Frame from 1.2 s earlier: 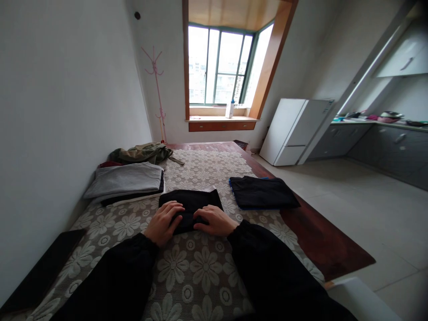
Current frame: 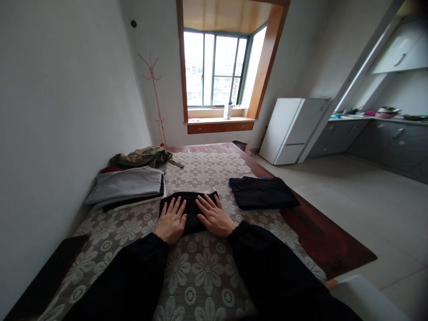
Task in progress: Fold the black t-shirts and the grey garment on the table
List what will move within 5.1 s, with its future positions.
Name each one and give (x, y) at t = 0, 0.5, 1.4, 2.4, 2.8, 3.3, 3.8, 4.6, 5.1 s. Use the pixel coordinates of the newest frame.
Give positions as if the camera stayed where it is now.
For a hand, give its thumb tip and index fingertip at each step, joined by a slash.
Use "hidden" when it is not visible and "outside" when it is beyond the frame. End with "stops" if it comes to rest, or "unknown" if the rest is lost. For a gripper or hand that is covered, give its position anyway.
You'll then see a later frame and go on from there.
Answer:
black t-shirt: (191, 211) (191, 212) (191, 210) (189, 214) (192, 213) (194, 210) (193, 211) (194, 209) (235, 172)
right hand: (198, 217)/(195, 202) (198, 218)/(195, 202) (195, 224)/(188, 209) (204, 209)/(209, 192) (207, 208)/(215, 185) (213, 202)/(211, 191) (214, 214)/(215, 185) (215, 210)/(208, 192) (249, 167)/(237, 156)

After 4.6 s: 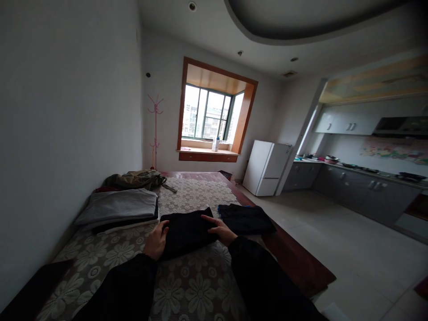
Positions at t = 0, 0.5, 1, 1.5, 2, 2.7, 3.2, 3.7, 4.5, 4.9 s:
black t-shirt: (188, 232) (225, 198) (237, 198) (237, 200) (238, 205) (243, 215) (240, 215) (249, 215) stops
left hand: (167, 228)/(169, 221) (170, 233)/(172, 229) (170, 234)/(172, 232) (170, 235)/(173, 232) (170, 234)/(172, 232) (170, 234)/(173, 232) (171, 234)/(173, 232) (172, 234)/(174, 232) (173, 236)/(175, 232) (165, 230)/(167, 222)
right hand: (208, 233)/(201, 216) (237, 194)/(227, 185) (253, 193)/(245, 183) (253, 196)/(243, 185) (256, 198)/(246, 190) (264, 219)/(253, 205) (248, 204)/(246, 195) (228, 210)/(232, 204) (219, 214)/(223, 204) (219, 214)/(222, 203)

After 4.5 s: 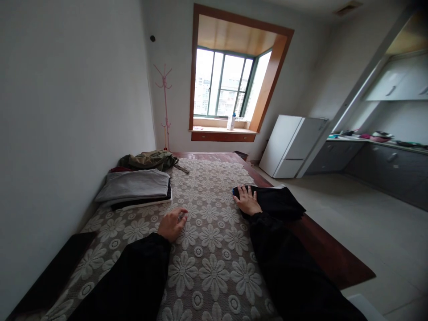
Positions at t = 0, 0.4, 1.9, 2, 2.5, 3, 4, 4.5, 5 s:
grey t-shirt: (135, 185) (135, 185) (135, 185) (135, 185) (132, 186) (158, 206) (174, 205) (169, 206) (167, 199)
left hand: (186, 218)/(188, 214) (178, 212)/(179, 203) (164, 206)/(166, 197) (163, 205)/(166, 196) (160, 200)/(159, 191) (184, 214)/(195, 208) (164, 197)/(175, 197) (163, 202)/(167, 194) (168, 217)/(171, 210)
right hand: (234, 197)/(238, 187) (233, 198)/(238, 186) (222, 213)/(218, 202) (218, 212)/(216, 202) (201, 216)/(197, 207) (194, 227)/(188, 213) (198, 215)/(198, 196) (196, 217)/(193, 205) (198, 221)/(183, 220)

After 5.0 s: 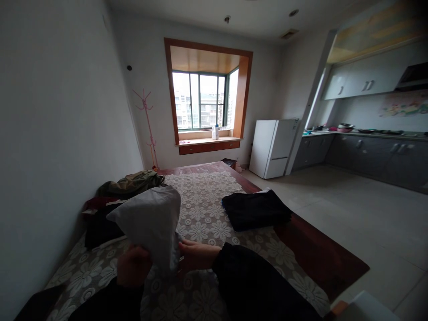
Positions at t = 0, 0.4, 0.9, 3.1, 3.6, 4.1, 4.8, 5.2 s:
grey t-shirt: (151, 224) (174, 230) (177, 222) (170, 229) (171, 231) (173, 233) stops
left hand: (148, 247)/(152, 238) (169, 257)/(169, 247) (162, 236)/(144, 214) (101, 224)/(113, 220) (119, 229)/(110, 235) unknown
right hand: (181, 246)/(166, 247) (179, 237)/(177, 226) (190, 223)/(191, 217) (228, 204)/(225, 196) (227, 206)/(227, 194) (234, 206)/(229, 194) (221, 209)/(223, 198) (227, 205)/(229, 192)

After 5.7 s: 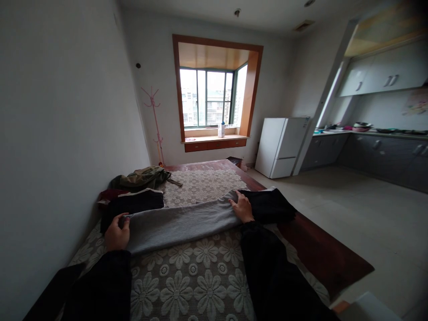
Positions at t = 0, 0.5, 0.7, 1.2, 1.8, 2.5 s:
left hand: (127, 219)/(126, 216) (114, 225)/(114, 224) (112, 228)/(110, 229) (115, 225)/(115, 224) (129, 220)/(126, 221) (129, 223)/(129, 221)
right hand: (230, 200)/(233, 192) (244, 196)/(243, 196) (251, 197)/(248, 199) (243, 195)/(241, 207) (233, 204)/(232, 201) (236, 200)/(233, 197)

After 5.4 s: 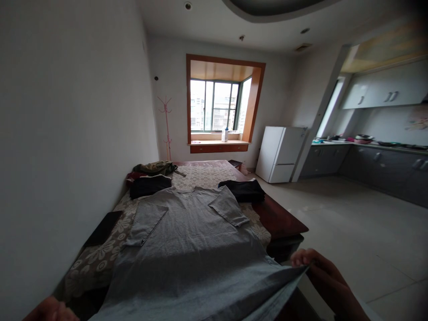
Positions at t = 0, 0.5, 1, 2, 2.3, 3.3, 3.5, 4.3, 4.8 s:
grey t-shirt: (191, 250) (187, 224) (186, 216) (187, 216) (187, 218) (187, 212) (188, 214) (187, 215) (186, 218)
right hand: (311, 264)/(308, 266) (261, 184)/(262, 183) (227, 181)/(227, 181) (228, 186)/(225, 183) (229, 182)/(227, 179) (226, 185)/(226, 177) (225, 185)/(226, 179) (222, 189)/(225, 181) (218, 188)/(220, 181)

